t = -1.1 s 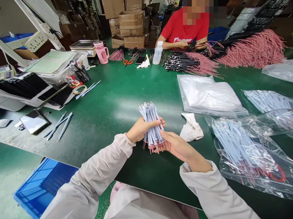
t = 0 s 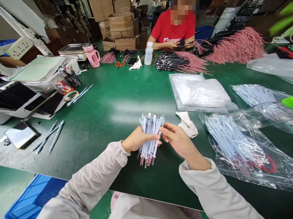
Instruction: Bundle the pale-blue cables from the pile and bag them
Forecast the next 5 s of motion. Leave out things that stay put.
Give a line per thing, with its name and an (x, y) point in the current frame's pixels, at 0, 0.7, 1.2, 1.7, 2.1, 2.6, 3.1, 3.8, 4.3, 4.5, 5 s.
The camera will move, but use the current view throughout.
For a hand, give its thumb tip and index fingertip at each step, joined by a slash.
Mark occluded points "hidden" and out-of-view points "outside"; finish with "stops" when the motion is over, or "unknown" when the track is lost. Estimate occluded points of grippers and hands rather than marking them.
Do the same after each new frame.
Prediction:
bundle of pale-blue cables: (150, 137) (150, 146) (150, 146) (152, 149) (148, 146) (146, 142) (146, 142) (148, 144) (159, 184) (163, 179) (170, 196)
left hand: (162, 137)/(161, 132) (161, 140)/(162, 141) (160, 138)/(161, 139) (164, 143)/(162, 142) (158, 136)/(158, 139) (157, 135)/(156, 139) (157, 135)/(155, 140) (159, 137)/(157, 141) (177, 198)/(171, 187) (181, 187)/(174, 175) (171, 189)/(180, 195)
right hand: (160, 128)/(159, 129) (161, 131)/(160, 132) (159, 133)/(164, 135) (166, 127)/(166, 137) (159, 130)/(158, 135) (159, 134)/(157, 135) (158, 133)/(158, 135) (157, 135)/(157, 135) outside outside (176, 184)/(173, 187)

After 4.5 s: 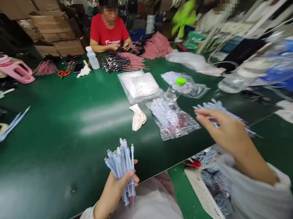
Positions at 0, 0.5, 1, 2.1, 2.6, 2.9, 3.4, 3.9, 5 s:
bundle of pale-blue cables: (125, 170) (130, 180) (130, 179) (128, 180) (135, 155) (131, 169) (124, 171) (127, 169) (120, 170)
left hand: (135, 168)/(135, 161) (128, 175)/(139, 174) (128, 179)/(139, 174) (129, 188)/(145, 182) (134, 165)/(134, 157) (136, 174)/(148, 178) (126, 173)/(138, 184) (130, 177)/(135, 189) (124, 176)/(123, 192)
right hand: (195, 118)/(192, 113) (132, 169)/(133, 172) (131, 172)/(127, 172) (131, 159)/(127, 162) (121, 166)/(125, 143) (125, 159)/(117, 153) (127, 165)/(125, 167) (122, 165)/(120, 161) (121, 157)/(118, 149)

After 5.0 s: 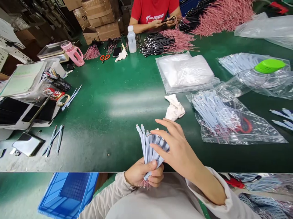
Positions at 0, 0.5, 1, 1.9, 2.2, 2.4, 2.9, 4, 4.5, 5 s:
bundle of pale-blue cables: (152, 153) (147, 151) (144, 151) (144, 150) (145, 149) (155, 151) (154, 161) (265, 194) (251, 152) (242, 123)
clear plastic bag of cables: (227, 118) (227, 118) (227, 118) (227, 118) (227, 118) (227, 118) (227, 118) (227, 118) (236, 120) (246, 113)
left hand: (156, 161)/(153, 173) (156, 154)/(158, 158) (152, 147)/(155, 153) (153, 148)/(154, 158) (155, 150)/(158, 157) (164, 164)/(162, 169) (153, 165)/(166, 170) (219, 170)/(227, 154) (246, 163)/(285, 135) (273, 159)/outside
right hand: (155, 142)/(153, 134) (158, 142)/(160, 147) (160, 146)/(158, 145) (161, 144)/(159, 148) (154, 150)/(153, 141) (151, 159)/(145, 149) (156, 161)/(145, 144) (243, 176)/(242, 176) unknown

